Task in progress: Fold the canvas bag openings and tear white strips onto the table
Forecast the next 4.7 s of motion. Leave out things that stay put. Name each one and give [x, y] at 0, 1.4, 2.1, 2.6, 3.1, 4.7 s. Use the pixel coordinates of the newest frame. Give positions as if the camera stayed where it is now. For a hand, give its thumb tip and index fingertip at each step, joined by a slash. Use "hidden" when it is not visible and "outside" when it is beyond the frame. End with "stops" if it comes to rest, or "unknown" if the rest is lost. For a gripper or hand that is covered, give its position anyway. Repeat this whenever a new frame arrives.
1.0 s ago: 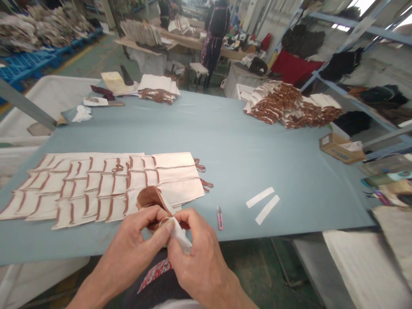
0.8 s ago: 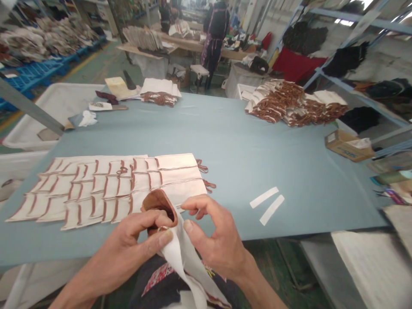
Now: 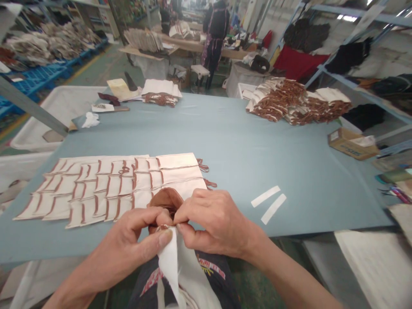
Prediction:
cream canvas bag with brown lining: [177, 245] [175, 232] [173, 246] [172, 249] [177, 255] [173, 289]
white strip: [169, 264] [190, 279] [183, 287] [190, 293] outside hidden
left hand: [171, 227]/[162, 242] [178, 226]/[174, 242] [167, 234]/[170, 254] [169, 262]/[175, 275] [178, 253]/[159, 281] unknown
right hand: [183, 217]/[180, 232] [187, 233]/[204, 232] [185, 249]/[188, 262] [199, 250]/[188, 260] [176, 276]/[207, 285] outside

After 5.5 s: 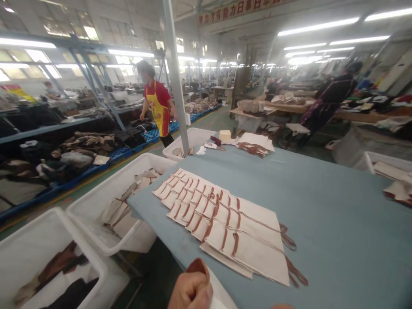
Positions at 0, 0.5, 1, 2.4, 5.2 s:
cream canvas bag with brown lining: [146, 218] [114, 190] [143, 180] [143, 180] hidden
cream canvas bag with brown lining: [251, 256] [251, 256] [251, 256] [252, 245] [279, 299]

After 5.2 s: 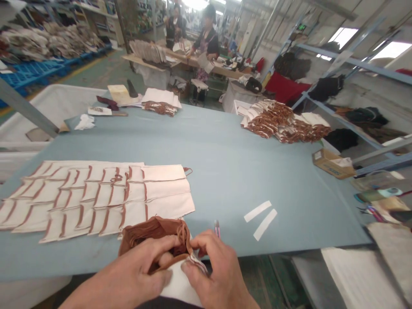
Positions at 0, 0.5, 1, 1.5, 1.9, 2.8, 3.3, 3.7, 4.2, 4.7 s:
cream canvas bag with brown lining: [166, 257] [168, 261] [168, 251] [169, 239] [176, 237] [170, 259] [163, 248] [166, 236] [170, 234] [163, 246]
right hand: [193, 260]/[191, 251] [210, 262]/[206, 266] [212, 261]/[207, 266] [190, 252]/[189, 262] [183, 253]/[191, 249] [180, 247]/[187, 250] [186, 244]/[186, 248] [181, 243]/[182, 247] [171, 243]/[177, 240] [169, 243]/[175, 242]

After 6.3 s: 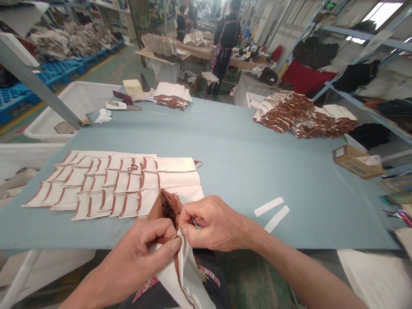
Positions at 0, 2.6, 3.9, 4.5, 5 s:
cream canvas bag with brown lining: [175, 249] hidden [203, 238] [210, 244] [206, 246]
white strip: [269, 206] [245, 180] [226, 204] [217, 211] [209, 218]
right hand: [189, 230]/[187, 238] [260, 183]/[254, 190] [238, 198]/[223, 205] [232, 211]/[227, 222] [204, 219]/[207, 223]

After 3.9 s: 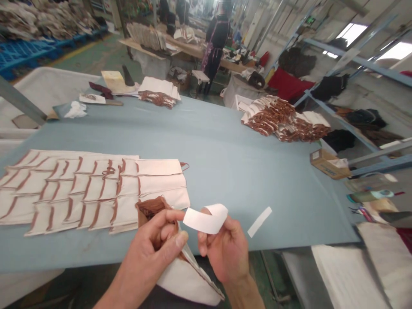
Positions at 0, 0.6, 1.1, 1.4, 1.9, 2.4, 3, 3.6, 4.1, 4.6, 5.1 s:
cream canvas bag with brown lining: [177, 262] [185, 270] [178, 275] [173, 273] [158, 268] [154, 260] [155, 244] [156, 245] [156, 242] [154, 247] [152, 254]
white strip: [206, 220] [199, 226] [188, 239] [183, 234] [170, 248] [170, 251] [174, 231] [172, 230] [174, 240] [174, 265] [177, 303]
left hand: [187, 229]/[186, 221] [187, 225]/[175, 246] [180, 233]/[166, 257] [170, 227]/[160, 252] [147, 236]/[138, 254] [156, 245]/[151, 268] [163, 228]/[164, 250] [162, 229]/[161, 249] [159, 238]/[159, 257] [154, 245]/[150, 264] [153, 247]/[149, 271]
right hand: [219, 212]/[203, 220] [214, 223]/[209, 234] [179, 241]/[183, 242] [177, 233]/[185, 239] [173, 242]/[177, 254] [171, 245]/[177, 257] [171, 228]/[182, 241] [167, 231]/[178, 240] [166, 238]/[179, 245] [158, 235]/[175, 247] [167, 234]/[168, 222]

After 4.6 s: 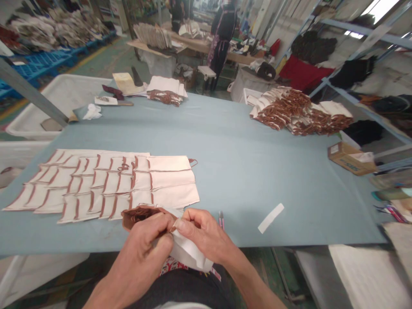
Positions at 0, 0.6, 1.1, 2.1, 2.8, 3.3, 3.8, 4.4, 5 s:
cream canvas bag with brown lining: [169, 233] [168, 238] [180, 230] [180, 248] [182, 260] [193, 258] [193, 255] [195, 283] [196, 280]
white strip: [188, 249] [194, 274] [181, 287] [180, 305] outside outside [148, 279] hidden hidden
left hand: [169, 232]/[165, 249] [168, 233]/[165, 253] [157, 243]/[165, 258] [162, 254]/[178, 258] [187, 285]/[161, 296] [177, 261]/[151, 287] [172, 230]/[156, 240] [197, 238]/[196, 261] [205, 239]/[189, 256]
right hand: [172, 222]/[188, 236] [181, 220]/[181, 210] [169, 259]/[199, 248] [187, 260]/[191, 266] [185, 276]/[190, 287] [210, 253]/[212, 246] [215, 246]/[229, 250] [203, 254]/[219, 258] [209, 242]/[213, 246]

